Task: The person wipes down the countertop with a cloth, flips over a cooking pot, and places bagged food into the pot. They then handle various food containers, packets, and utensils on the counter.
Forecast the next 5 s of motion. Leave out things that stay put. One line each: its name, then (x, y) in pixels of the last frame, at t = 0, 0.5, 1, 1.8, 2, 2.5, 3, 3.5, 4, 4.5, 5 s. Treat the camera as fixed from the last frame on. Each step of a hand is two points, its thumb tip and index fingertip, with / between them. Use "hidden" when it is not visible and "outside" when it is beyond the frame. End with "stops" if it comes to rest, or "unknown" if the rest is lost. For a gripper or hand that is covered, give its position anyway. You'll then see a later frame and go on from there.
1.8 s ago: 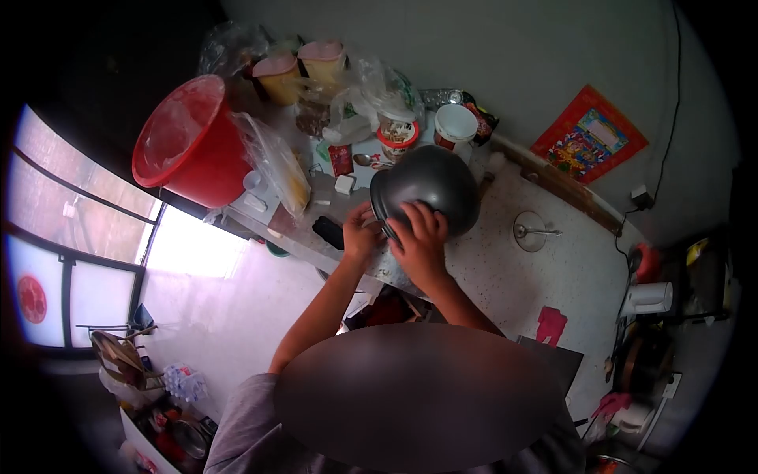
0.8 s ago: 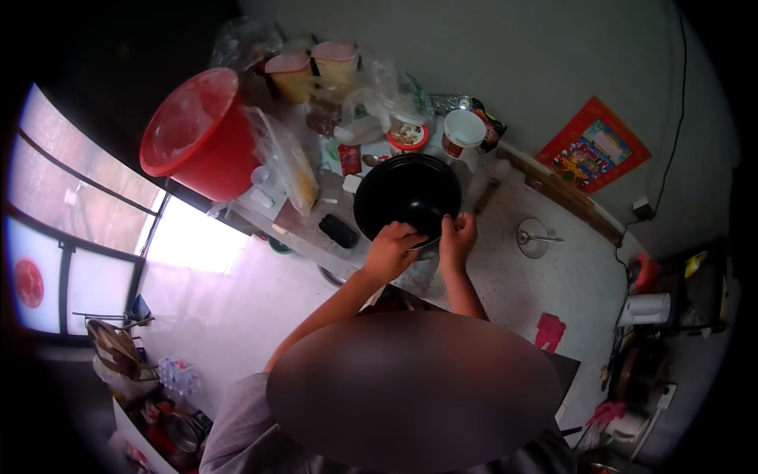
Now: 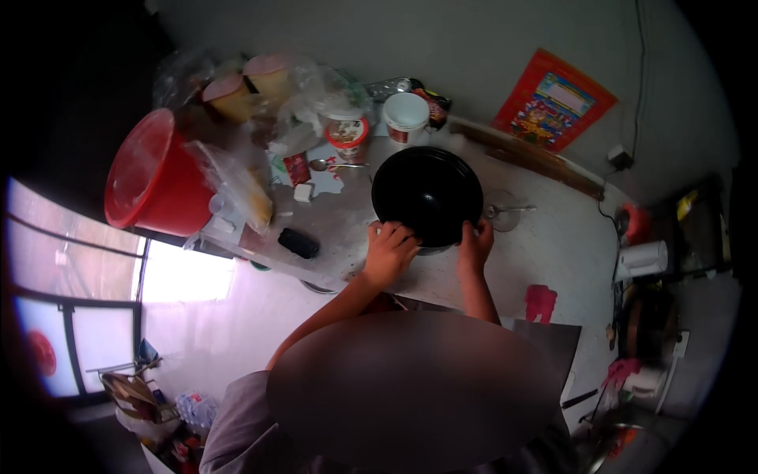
black cooking pot: (428, 198) (457, 226) stops
small flat black case: (298, 243) (298, 243) (298, 243) (298, 243) (298, 243) (298, 243) (298, 243) (289, 239) (372, 300) (460, 353) (527, 387)
left hand: (414, 251)/(419, 242) (442, 274)/(448, 270) (404, 228)/(407, 214) (398, 239)/(398, 233) (384, 249)/(386, 242) (348, 290)/(356, 280) (304, 277)/(305, 269) (275, 264)/(267, 241) (274, 259)/(275, 238) (391, 330)/(405, 314) (525, 397)/(541, 389)
right hand: (466, 220)/(471, 221) (490, 253)/(494, 255) (501, 252)/(515, 247) (472, 235)/(485, 223) (457, 235)/(471, 221) (407, 277)/(416, 266) (355, 277)/(360, 266) (287, 258)/(278, 232) (284, 265)/(289, 255) (388, 332)/(396, 323) (520, 393)/(529, 385)

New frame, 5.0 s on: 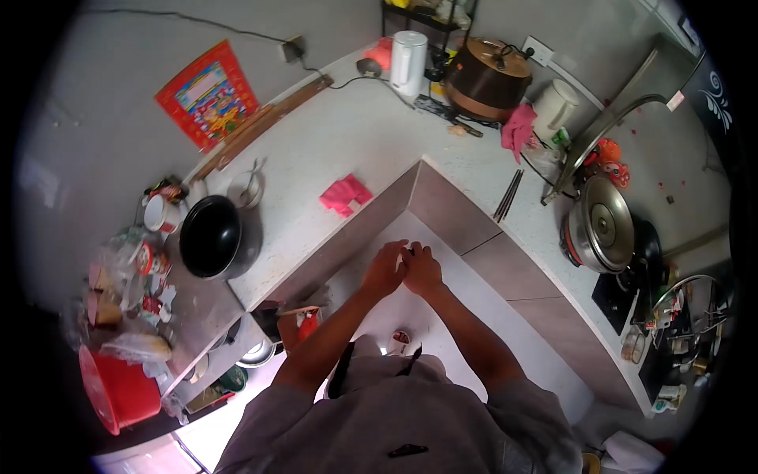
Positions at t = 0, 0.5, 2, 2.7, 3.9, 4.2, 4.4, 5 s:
small flat black case: (407, 254) (484, 197) (481, 175) stops
clear plastic bag of yellow food: (142, 348) (142, 348) (142, 348) (142, 348) (154, 350) (153, 348) (157, 349) (160, 349)
left hand: (402, 265)/(405, 243) (438, 188)/(442, 167) (259, 379)/(232, 377) (190, 399)/(173, 394) (142, 367)/(134, 364) (141, 367)/(132, 365) (141, 362)/(137, 358) (143, 360)/(140, 355)
right hand: (404, 265)/(404, 252) (460, 193)/(456, 184) (257, 379)/(232, 362) (171, 368)/(170, 358) (154, 358)/(147, 352) (151, 349)/(147, 344) (143, 353)/(140, 348) (152, 363)/(142, 345)

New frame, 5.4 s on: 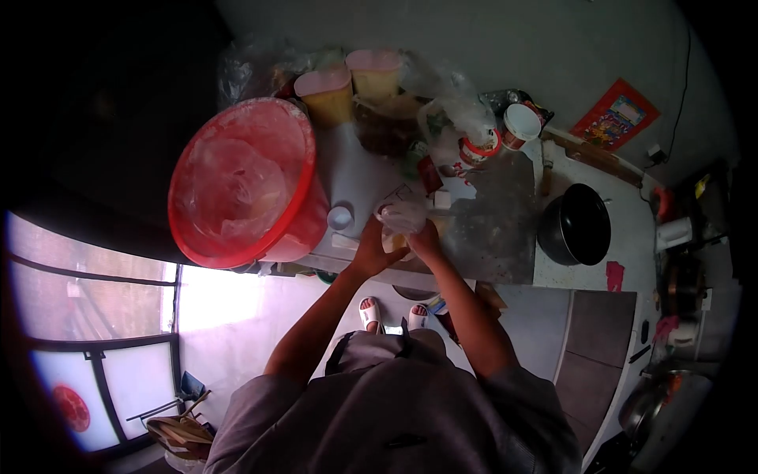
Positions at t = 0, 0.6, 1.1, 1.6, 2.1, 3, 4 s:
clear plastic bag of yellow food: (403, 218) (431, 244) (525, 259) (606, 233) (573, 221) (563, 224) (576, 232)
left hand: (406, 249)/(392, 210) (433, 260)/(434, 243) (529, 272)/(516, 262) (606, 247)/(615, 235) (577, 233)/(579, 221) (579, 238)/(577, 227) (462, 266)/(464, 245)
right hand: (405, 226)/(402, 216) (436, 248)/(435, 236) (530, 268)/(543, 256) (614, 233)/(614, 224) (595, 224)/(595, 217) (580, 240)/(580, 224) (472, 266)/(475, 246)

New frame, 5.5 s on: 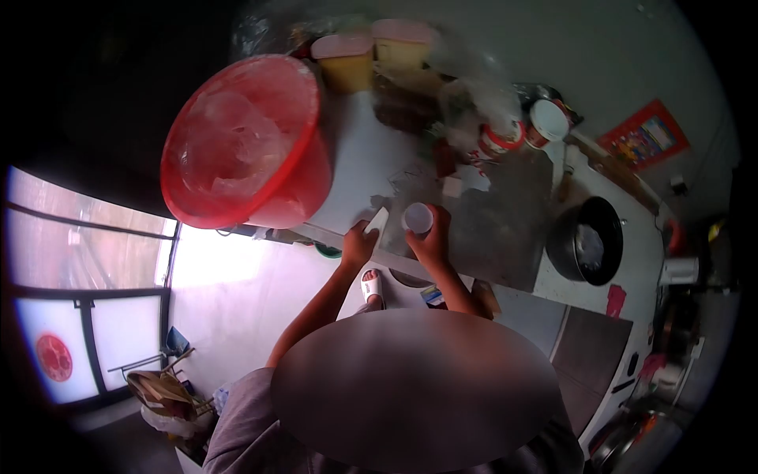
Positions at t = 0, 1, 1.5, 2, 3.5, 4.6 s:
small clear plastic cup: (417, 218) (539, 312) (492, 347) hidden hidden hidden
flat white wrapper: (377, 222) (495, 310) (503, 305) hidden hidden hidden
small white block: (452, 187) (452, 187) (452, 187) (452, 187) (466, 258) (528, 312)
left hand: (375, 229)/(371, 225) (495, 305)/(497, 295) (500, 306)/(508, 292) (437, 247)/(444, 225) (426, 270)/(435, 255) (491, 318)/(494, 312)
right hand: (410, 231)/(429, 204) (526, 320)/(553, 306) (529, 323)/(549, 309) (483, 256)/(496, 237) (464, 268)/(476, 248) (526, 322)/(540, 306)

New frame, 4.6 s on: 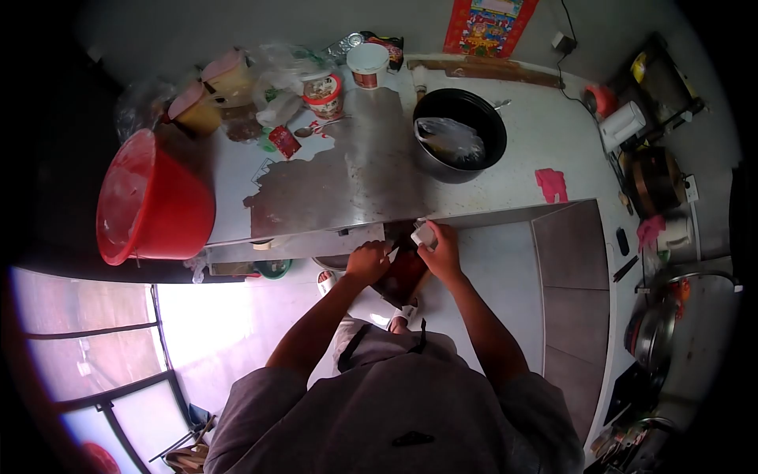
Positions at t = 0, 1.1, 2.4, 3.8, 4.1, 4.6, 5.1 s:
left hand: (385, 257)/(386, 250) (330, 235)/(333, 225) (262, 184)/(262, 171) (380, 248)/(377, 242) (343, 228)/(341, 217) (270, 172)/(262, 154) (271, 165)/(273, 153)
right hand: (422, 244)/(428, 221) (365, 225)/(365, 209) (289, 160)/(290, 154) (435, 236)/(442, 222) (389, 211)/(391, 198) (322, 142)/(318, 129) (316, 149)/(321, 132)

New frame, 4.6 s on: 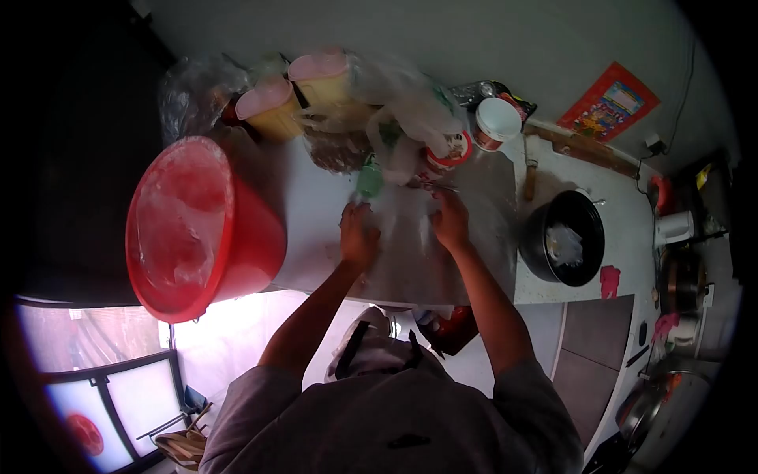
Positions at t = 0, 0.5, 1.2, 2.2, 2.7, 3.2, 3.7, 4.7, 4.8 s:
green plastic bottle: (371, 178) (375, 184) (430, 273) hidden hidden hidden hidden hidden hidden
metal spoon: (426, 185) (426, 185) (426, 185) (426, 185) (426, 185) (429, 198) (437, 234) hidden hidden
left hand: (371, 229)/(367, 207) (373, 220)/(378, 205) (425, 324)/(417, 307) (473, 336)/(475, 326) (433, 280)/(436, 260) (391, 240)/(391, 219) (420, 260)/(416, 236) (494, 347)/(494, 342) (494, 346)/(492, 341)
right hand: (439, 210)/(437, 193) (425, 211)/(434, 192) (431, 305)/(444, 277) (513, 328)/(522, 315) (469, 271)/(469, 254) (445, 208)/(441, 203) (453, 252)/(452, 245) (507, 340)/(505, 340) (507, 343)/(505, 340)

